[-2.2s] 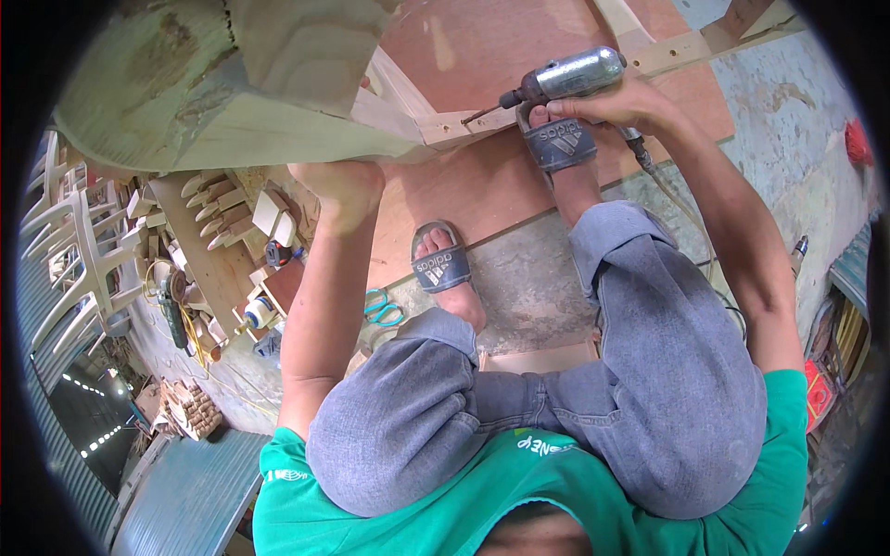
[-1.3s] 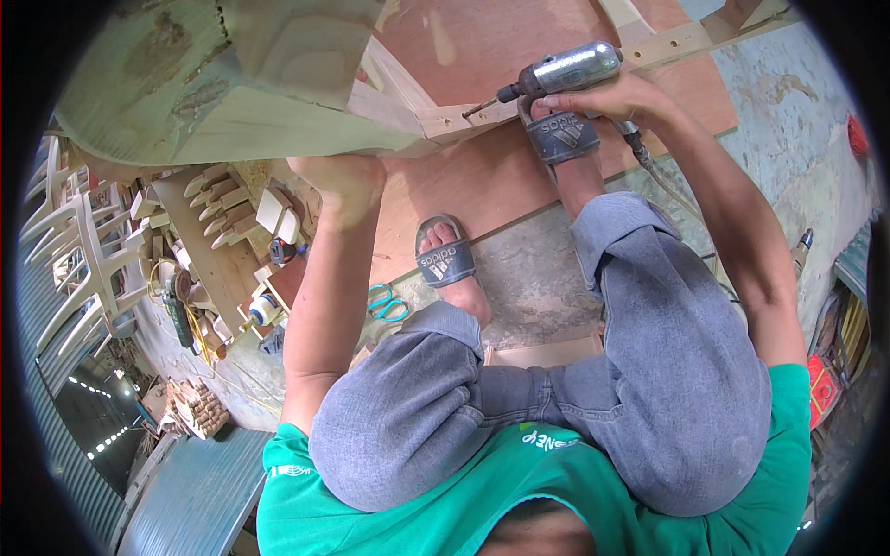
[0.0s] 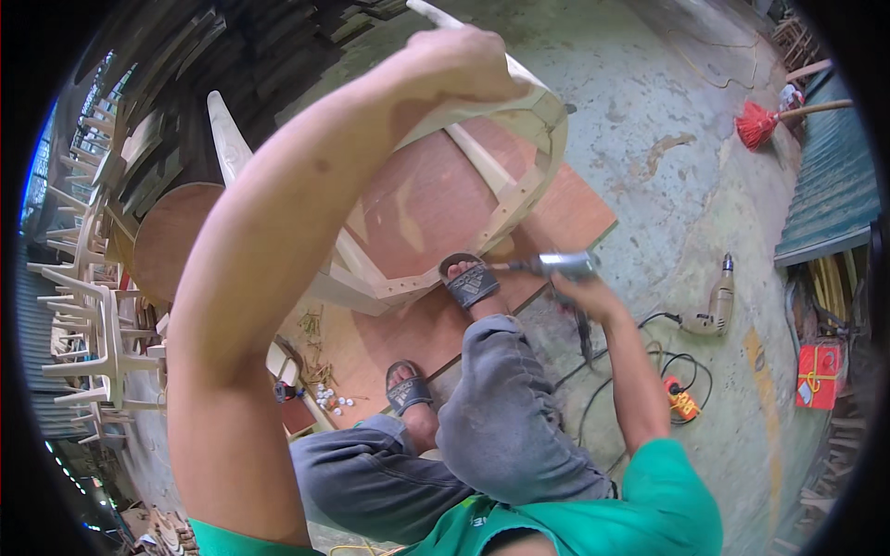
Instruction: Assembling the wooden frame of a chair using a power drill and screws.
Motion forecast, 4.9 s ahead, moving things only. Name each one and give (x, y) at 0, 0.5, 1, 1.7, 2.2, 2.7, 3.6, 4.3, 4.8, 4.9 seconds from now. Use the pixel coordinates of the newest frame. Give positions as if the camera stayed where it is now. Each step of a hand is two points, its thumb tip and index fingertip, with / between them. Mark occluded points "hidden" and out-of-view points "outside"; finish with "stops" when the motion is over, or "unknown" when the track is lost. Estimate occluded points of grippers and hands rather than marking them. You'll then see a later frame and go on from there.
silver power drill: (563, 265) (646, 380) (646, 348) (583, 300) (584, 292) (546, 255) (449, 288) (430, 279) (406, 242) (406, 240)
wooden chair frame: (480, 118) (481, 112) (429, 119) (329, 215) (304, 259) stops
brass screw: hidden hidden hidden hidden hidden hidden (379, 317) (383, 292) (363, 296) (364, 293)
left hand: (523, 92)/(475, 74) (540, 102)/(485, 86) (382, 175)/(347, 147) (271, 315)/(280, 288) (352, 350)/(353, 349) (328, 348)/(329, 341) (375, 319)/(379, 316) (383, 291)/(389, 284) (303, 328)/(312, 327) (282, 301)/(286, 292)
right hand: (553, 277)/(551, 281) (635, 387)/(631, 384) (634, 350)/(628, 351) (570, 312)/(580, 313) (589, 295)/(596, 290) (536, 272)/(541, 270) (443, 315)/(445, 296) (428, 303)/(422, 286) (404, 267)/(414, 260) (403, 263)/(414, 256)

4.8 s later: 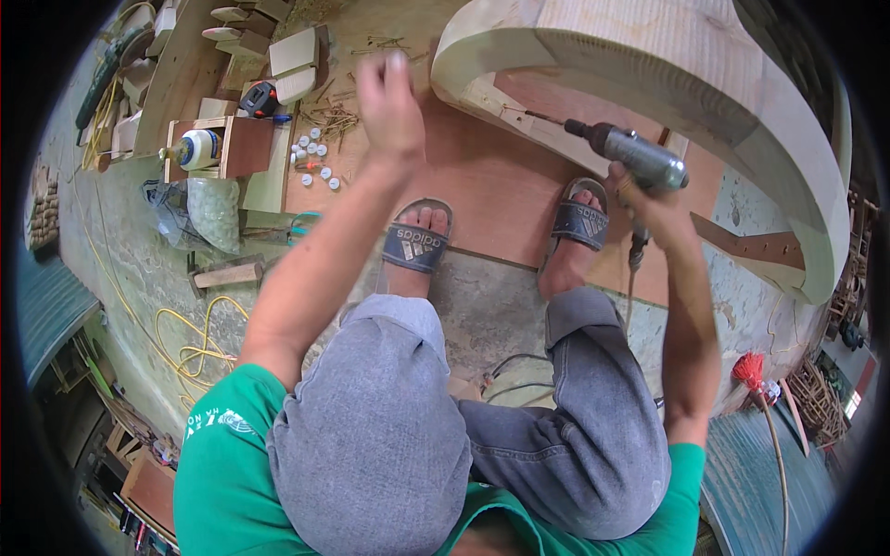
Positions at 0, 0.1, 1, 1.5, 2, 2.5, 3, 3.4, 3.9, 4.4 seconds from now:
silver power drill: (640, 157) (643, 156) (638, 163) (612, 151) (611, 150) (610, 151) (608, 148) (607, 155) (598, 216) (568, 244)
wooden chair frame: (661, 69) (661, 69) (670, 91) (662, 93) (662, 100) (669, 106) (669, 102) (678, 76) stops
left hand: (399, 58)/(410, 68) (450, 2)/outside outside outside outside outside outside outside/(480, 9) (400, 153)/(395, 149) (375, 74)/(368, 68)
right hand: (610, 168)/(613, 168) (613, 165)/(618, 166) (607, 175)/(614, 156) (584, 159)/(592, 155) (576, 163)/(584, 147) (573, 162)/(581, 146) (570, 159)/(579, 141) (579, 171)/(586, 152) (578, 230)/(585, 209) (554, 264)/(562, 248)

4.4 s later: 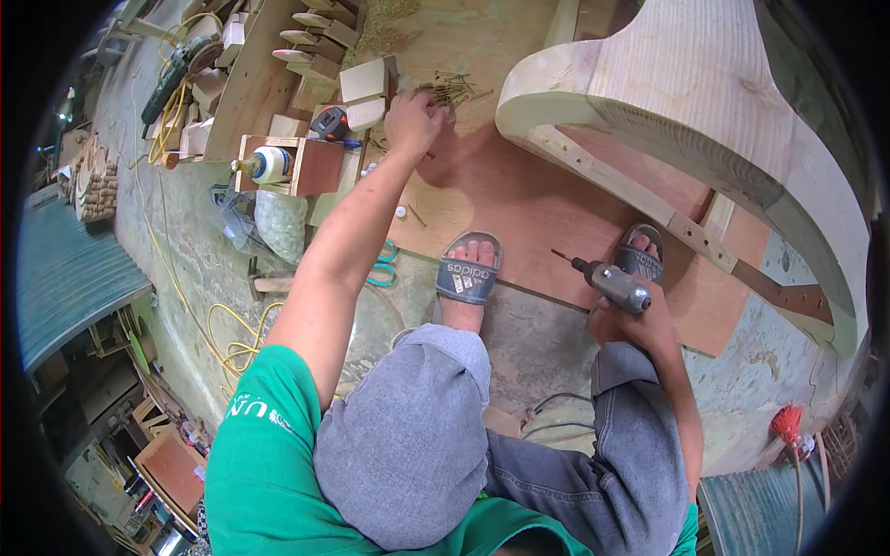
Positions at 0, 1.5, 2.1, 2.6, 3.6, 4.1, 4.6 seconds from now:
silver power drill: (619, 288) (660, 297) (678, 272) (658, 277) (679, 211) (667, 200) (658, 189)
wooden chair frame: (695, 111) (695, 111) (695, 111) (695, 111) (724, 124) stops
brass screw: hidden (551, 188) (567, 168) (570, 162) (559, 144) (555, 141) hidden
left hand: (441, 107)/(433, 101) (547, 176)/(557, 185) (560, 157)/(574, 161) (561, 156)/(574, 158) (521, 11)/(585, 30) (537, 12)/(600, 30) (533, 12)/(596, 29)
right hand: (604, 306)/(613, 291) (626, 312)/(636, 281) (649, 280)/(651, 260) (630, 282)/(644, 264) (643, 220)/(651, 200) (633, 209)/(642, 194) (621, 198)/(632, 188)

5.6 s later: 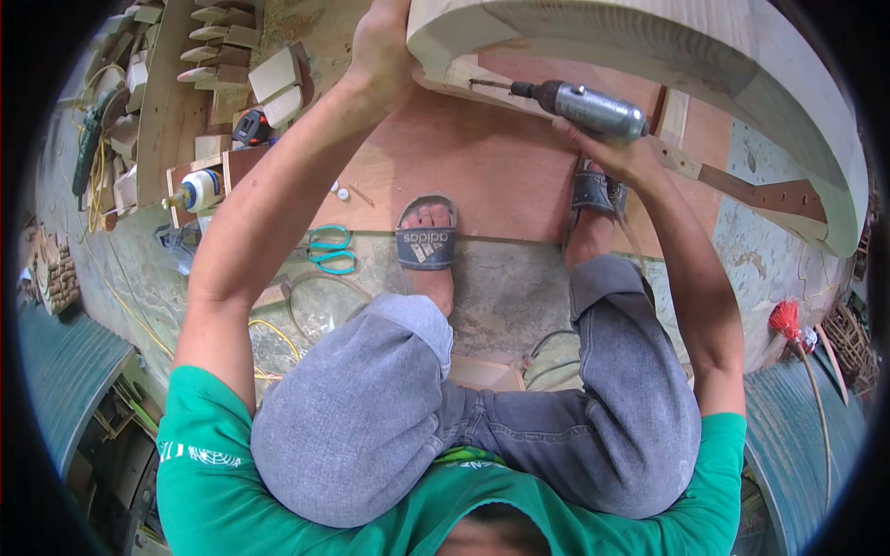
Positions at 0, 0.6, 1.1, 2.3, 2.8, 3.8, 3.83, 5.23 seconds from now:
silver power drill: (594, 111) (619, 114) (647, 185) (639, 201) (638, 201) (640, 210) (640, 211) (617, 171)
wooden chair frame: (667, 42) outside stops
brass screw: hidden hidden (451, 138) (467, 90) (468, 92) (493, 135) (498, 137) (511, 99)
left hand: outside (408, 64)/(406, 59) (453, 141)/(458, 141) (463, 92)/(464, 90) (462, 92)/(463, 90) (487, 126)/(486, 121) (492, 131)/(491, 126) (513, 106)/(525, 107)
right hand: (557, 128)/(567, 104) (593, 132)/(595, 117) (632, 197)/(620, 192) (617, 215)/(612, 209) (615, 216)/(612, 211) (611, 225)/(611, 212) (610, 225)/(611, 210) (589, 182)/(596, 162)

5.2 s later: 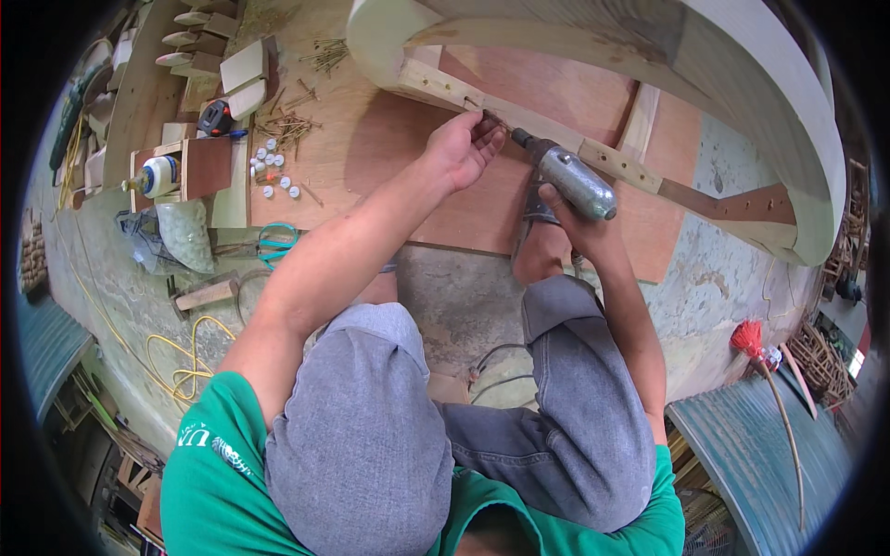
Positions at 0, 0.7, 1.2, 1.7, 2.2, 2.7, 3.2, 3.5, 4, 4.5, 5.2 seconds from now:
silver power drill: (573, 181) (574, 114) (565, 126) (555, 125) (565, 127) (559, 129) (545, 121) (546, 117) (547, 111) (544, 108) (552, 110)
wooden chair frame: (654, 35) (654, 35) (651, 55) (635, 137) (650, 177) (647, 180) (640, 174) (640, 172) (632, 163) (638, 168) (634, 152)
left hand: (476, 113)/(487, 115) (351, 72)/(360, 78) outside outside outside outside outside outside (360, 9)/outside outside (423, 246)/(422, 241)
right hand: (543, 191)/(553, 172) (543, 136)/(555, 116) (529, 144)/(542, 121) (520, 140)/(534, 112) (526, 133)/(538, 110) (526, 134)/(532, 108) (517, 130)/(527, 106) (522, 133)/(524, 109) (520, 128)/(519, 110) (516, 128)/(517, 103) (534, 122)/(530, 103)

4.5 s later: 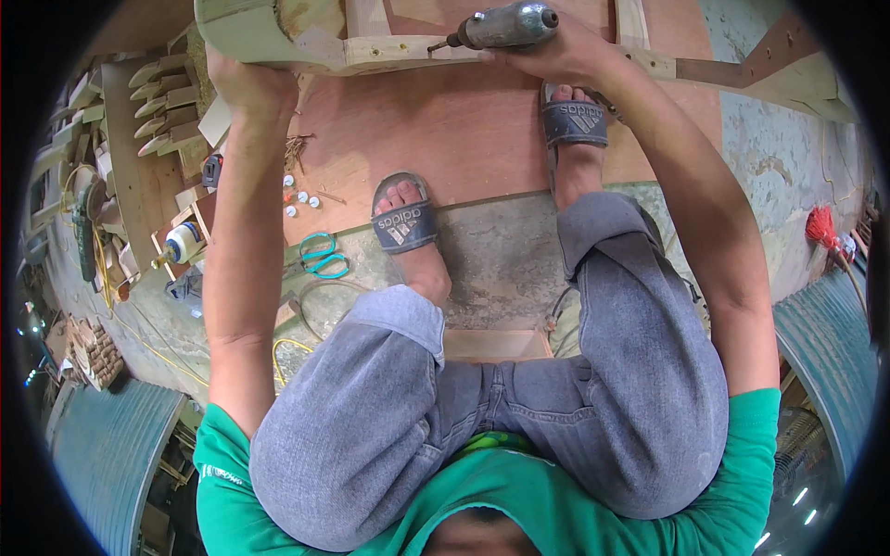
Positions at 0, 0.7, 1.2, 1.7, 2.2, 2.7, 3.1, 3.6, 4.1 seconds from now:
silver power drill: (508, 26) (509, 24) (539, 30) (519, 30) (531, 16) (520, 26) (523, 26) (535, 23) (692, 202)
wooden chair frame: (637, 53) (624, 37) stops
left hand: (252, 21)/(250, 4) (453, 208)/(451, 203) (438, 193)/(438, 189) (439, 192)/(439, 189) (440, 191)/(439, 187) (443, 188)/(441, 184) (444, 188)/(443, 184) (437, 190)/(436, 187) (426, 188)/(429, 187)
right hand: (487, 57)/(478, 33) (494, 43)/(484, 27) (508, 52)/(520, 46) (492, 52)/(511, 57) (498, 34)/(512, 40) (495, 49)/(509, 57) (498, 52)/(513, 55) (512, 48)/(525, 54) (662, 199)/(676, 183)

